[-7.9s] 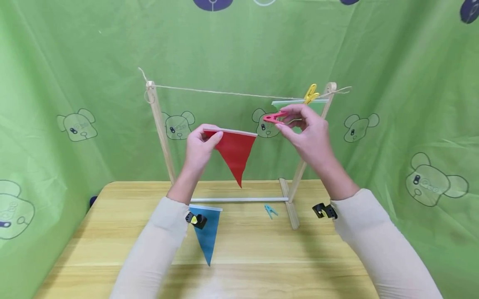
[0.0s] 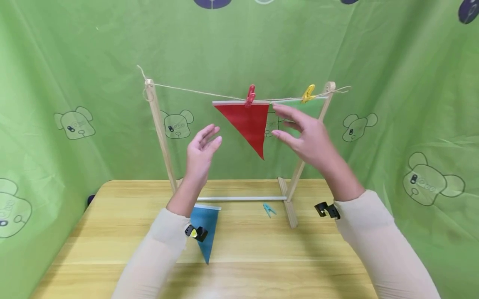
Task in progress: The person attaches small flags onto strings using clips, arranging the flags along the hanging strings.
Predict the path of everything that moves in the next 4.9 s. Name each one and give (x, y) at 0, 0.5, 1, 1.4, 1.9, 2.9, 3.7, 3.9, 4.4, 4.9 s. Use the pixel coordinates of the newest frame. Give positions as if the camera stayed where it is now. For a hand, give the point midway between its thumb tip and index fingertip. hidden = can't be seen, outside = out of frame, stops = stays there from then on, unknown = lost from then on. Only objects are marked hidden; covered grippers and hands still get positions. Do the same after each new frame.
left hand: (230, 131) (225, 148) (226, 166) (222, 178) (221, 193) (215, 203) (214, 205) (214, 205) (213, 208) (210, 206)
right hand: (284, 121) (296, 142) (296, 162) (295, 174) (287, 188) (282, 206) (280, 210) stops

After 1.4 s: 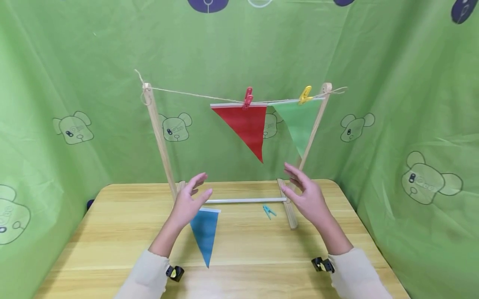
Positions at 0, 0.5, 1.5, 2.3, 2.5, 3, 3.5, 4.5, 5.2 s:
left hand: (221, 181) (221, 195) (215, 206) (214, 207) (214, 208) (213, 210) (210, 209) (210, 211) (210, 214)
right hand: (293, 175) (287, 189) (281, 207) (279, 211) stops

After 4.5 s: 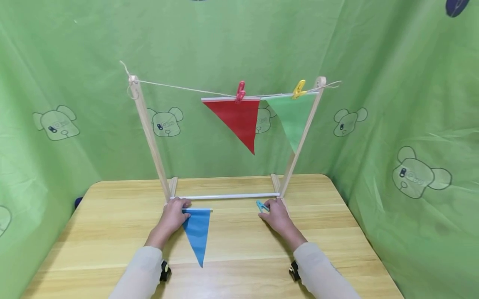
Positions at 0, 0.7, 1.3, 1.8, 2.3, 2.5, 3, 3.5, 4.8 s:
blue triangular flag: (197, 229) (200, 226) (205, 228) (205, 227) (205, 226) (206, 227) (203, 227) (201, 223) (199, 208)
light blue clothespin: (263, 207) (262, 208) (262, 208) (262, 208) (262, 207) (263, 208) (264, 206) (264, 203) (264, 188)
left hand: (203, 208) (204, 210) (204, 211) (205, 210) (205, 209) (206, 207) (207, 205) (206, 202) (206, 190)
right hand: (274, 210) (273, 210) (273, 210) (274, 210) (275, 209) (275, 208) (275, 206) (276, 203) (277, 189)

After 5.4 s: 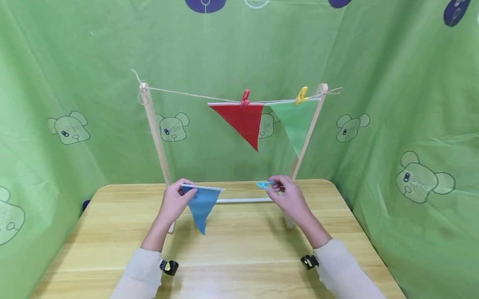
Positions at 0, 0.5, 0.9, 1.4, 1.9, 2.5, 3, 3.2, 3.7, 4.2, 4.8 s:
blue triangular flag: (202, 203) (201, 196) (200, 190) (201, 183) (200, 175) (198, 168) (196, 161) (195, 156) (195, 148) (195, 140) (193, 135)
light blue clothespin: (266, 185) (263, 178) (260, 171) (255, 161) (248, 150) (236, 139) (226, 128) (221, 126) (212, 108) (209, 98) (206, 89)
left hand: (209, 187) (206, 181) (205, 174) (204, 166) (200, 159) (199, 151) (195, 143) (194, 139) (193, 129) (191, 120) (190, 114)
right hand: (279, 186) (278, 179) (275, 171) (270, 161) (263, 151) (252, 139) (243, 129) (238, 125) (228, 109) (223, 97) (220, 88)

